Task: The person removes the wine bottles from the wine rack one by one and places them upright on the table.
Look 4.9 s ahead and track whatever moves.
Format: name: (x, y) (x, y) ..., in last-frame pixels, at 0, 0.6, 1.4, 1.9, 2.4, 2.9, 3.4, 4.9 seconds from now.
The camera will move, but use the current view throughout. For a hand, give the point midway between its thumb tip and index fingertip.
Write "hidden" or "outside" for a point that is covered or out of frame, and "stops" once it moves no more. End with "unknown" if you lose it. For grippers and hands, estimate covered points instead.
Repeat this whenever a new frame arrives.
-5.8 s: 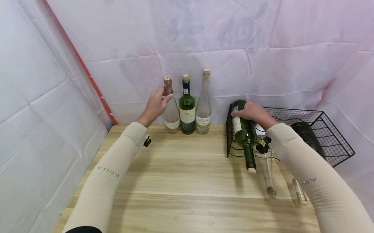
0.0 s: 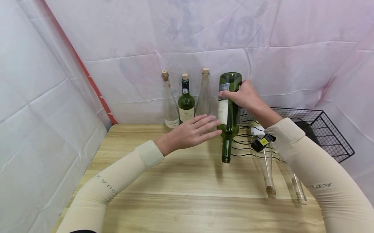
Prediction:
green wine bottle with white label and cork: (228, 113) (225, 113) (223, 115) (222, 117) (223, 119) (222, 123) (221, 127) (211, 128)
left hand: (220, 131) (226, 146) (233, 157) (231, 161) (231, 163) (231, 167) (231, 165) (216, 149)
right hand: (232, 91) (235, 87) (234, 88) (231, 93) (232, 94) (230, 97) (234, 97) (268, 109)

